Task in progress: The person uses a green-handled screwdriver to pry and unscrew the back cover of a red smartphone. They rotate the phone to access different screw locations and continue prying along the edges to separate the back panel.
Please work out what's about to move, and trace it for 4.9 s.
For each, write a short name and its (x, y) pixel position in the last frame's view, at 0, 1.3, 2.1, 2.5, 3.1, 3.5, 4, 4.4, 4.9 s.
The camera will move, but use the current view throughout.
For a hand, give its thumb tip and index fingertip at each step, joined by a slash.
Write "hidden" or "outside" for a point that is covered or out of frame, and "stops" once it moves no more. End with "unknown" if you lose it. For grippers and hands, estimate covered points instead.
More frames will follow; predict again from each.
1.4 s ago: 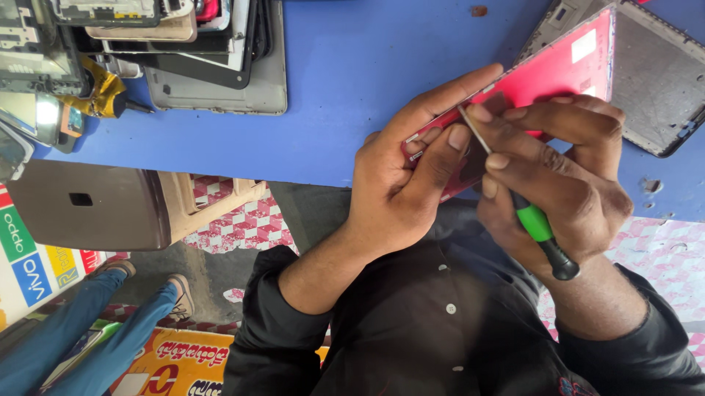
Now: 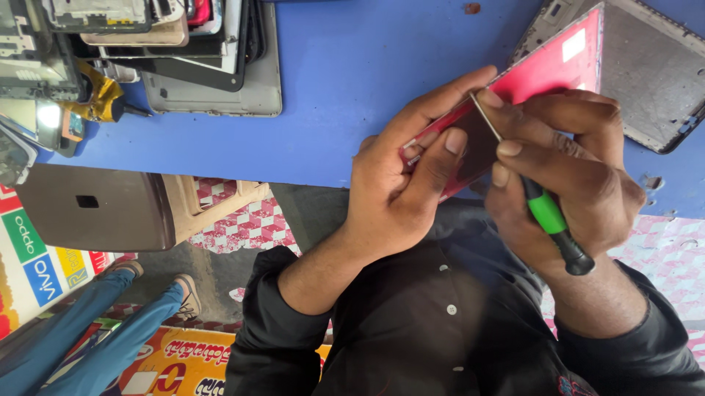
red phone back cover: (513, 97) (497, 86) (503, 82) (503, 80) (486, 89) (479, 88) (484, 90) (485, 90) (490, 89)
green-handled screwdriver: (535, 194) (506, 193) (514, 195) (515, 188) (501, 194) (497, 193) (500, 192) (500, 192) (505, 190)
left hand: (457, 131)/(467, 94) (441, 122)/(452, 84) (447, 121)/(455, 79) (444, 116)/(456, 77) (436, 122)/(447, 77) (429, 123)/(437, 82) (433, 125)/(445, 82) (433, 126)/(445, 87) (437, 125)/(447, 89)
right hand: (483, 144)/(512, 140) (463, 148)/(484, 145) (471, 141)/(487, 142) (475, 135)/(492, 139) (454, 145)/(479, 144) (450, 153)/(476, 148) (456, 144)/(484, 138) (459, 153)/(485, 145) (459, 150)/(484, 149)

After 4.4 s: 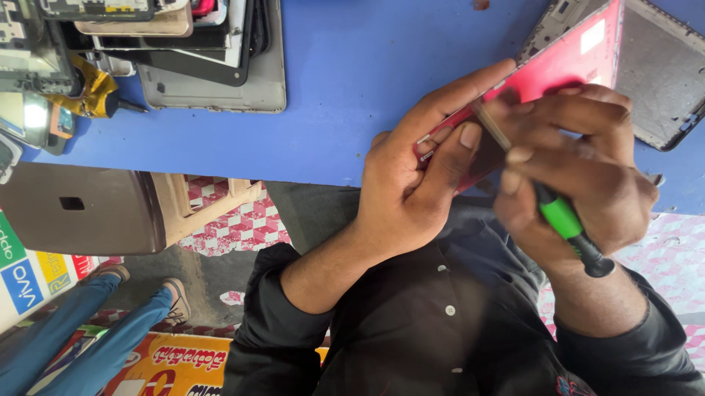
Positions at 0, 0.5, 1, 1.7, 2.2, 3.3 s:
red phone back cover: (529, 91) (536, 90) (542, 94) (545, 88) (544, 84) (536, 91)
green-handled screwdriver: (545, 198) (553, 196) (558, 198) (559, 202) (559, 199) (562, 195)
left hand: (469, 128)/(485, 88) (474, 128)/(488, 90) (478, 130)/(495, 91) (484, 124)/(499, 84) (481, 121)/(498, 81) (473, 127)/(492, 84)
right hand: (498, 157)/(531, 149) (500, 153)/(532, 154) (508, 152)/(541, 151) (508, 152)/(542, 155) (512, 147)/(546, 148) (511, 144)/(545, 140)

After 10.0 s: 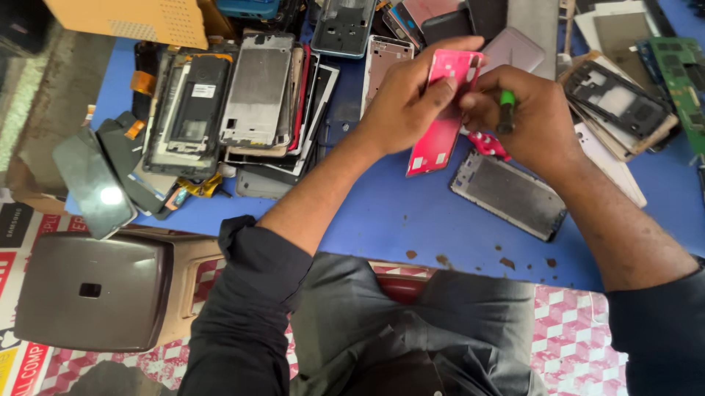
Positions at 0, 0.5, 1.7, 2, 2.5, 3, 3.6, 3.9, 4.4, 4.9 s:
red phone back cover: (445, 112) (474, 98) (483, 105) (483, 107) (488, 109) (485, 106) (484, 105) (484, 108) (475, 112) (507, 87)
green-handled screwdriver: (508, 99) (527, 99) (533, 118) (534, 113) (535, 118) (532, 117) (528, 112) (532, 119) (536, 126) (560, 117)
left hand: (469, 68)/(492, 25) (487, 73)/(502, 45) (466, 95)/(472, 62) (472, 93)/(470, 70) (479, 103)/(482, 80) (467, 100)/(472, 75) (463, 100)/(469, 76) (471, 95)/(467, 82) (464, 81)/(460, 83) (484, 109)/(493, 69)
right hand: (464, 101)/(470, 97) (493, 102)/(496, 99) (498, 125)/(500, 114) (512, 119)/(504, 108) (511, 124)/(505, 116) (507, 130)/(500, 116) (501, 120)/(498, 108) (503, 134)/(502, 113) (502, 123)/(504, 120) (538, 96)/(529, 119)

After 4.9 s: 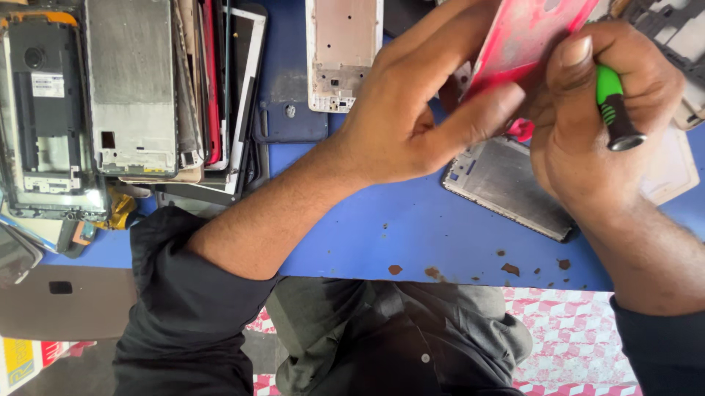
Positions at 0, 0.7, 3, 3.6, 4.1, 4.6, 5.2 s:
red phone back cover: (529, 42) (495, 12) hidden hidden hidden outside outside
green-handled screwdriver: (608, 84) (640, 64) hidden hidden (378, 225) (436, 177) (538, 94)
left hand: (490, 98)/(509, 21) (466, 31)/outside unknown
right hand: (578, 50)/(556, 81) (596, 47)/(600, 35) unknown

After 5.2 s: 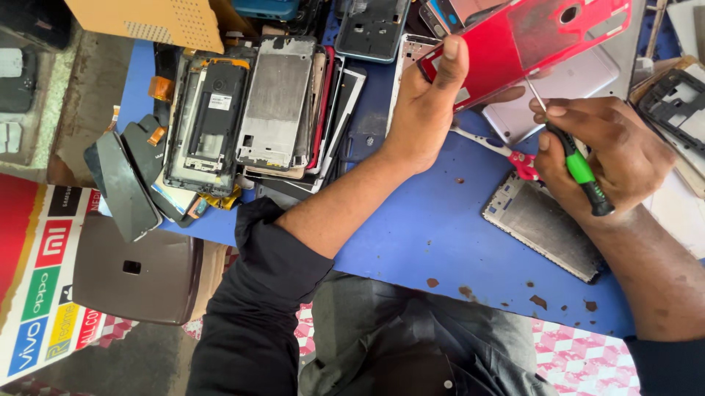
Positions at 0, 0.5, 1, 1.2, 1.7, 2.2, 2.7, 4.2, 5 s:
red phone back cover: (527, 42) (520, 46) (522, 42) (518, 34) (522, 43) (515, 49) (527, 54) (517, 66) (512, 64)
green-handled screwdriver: (571, 152) (585, 148) (578, 150) (578, 143) (592, 145) (587, 147) (557, 178) (596, 156) (607, 153)
left hand: (457, 38)/(460, 89) (440, 44)/(503, 41) (496, 69)/(516, 52) (500, 65)/(518, 48) (495, 70)/(516, 63) (490, 72)/(512, 56) (494, 82)/(515, 65) (497, 86)/(510, 75) (490, 82)/(506, 67)
right hand: (545, 121)/(560, 111) (559, 126)/(576, 108) (551, 126)/(568, 110) (547, 120)/(565, 105) (568, 132)/(575, 108) (564, 131)/(557, 109) (530, 151)/(524, 132) (570, 132)/(567, 114) (571, 125)/(567, 110)

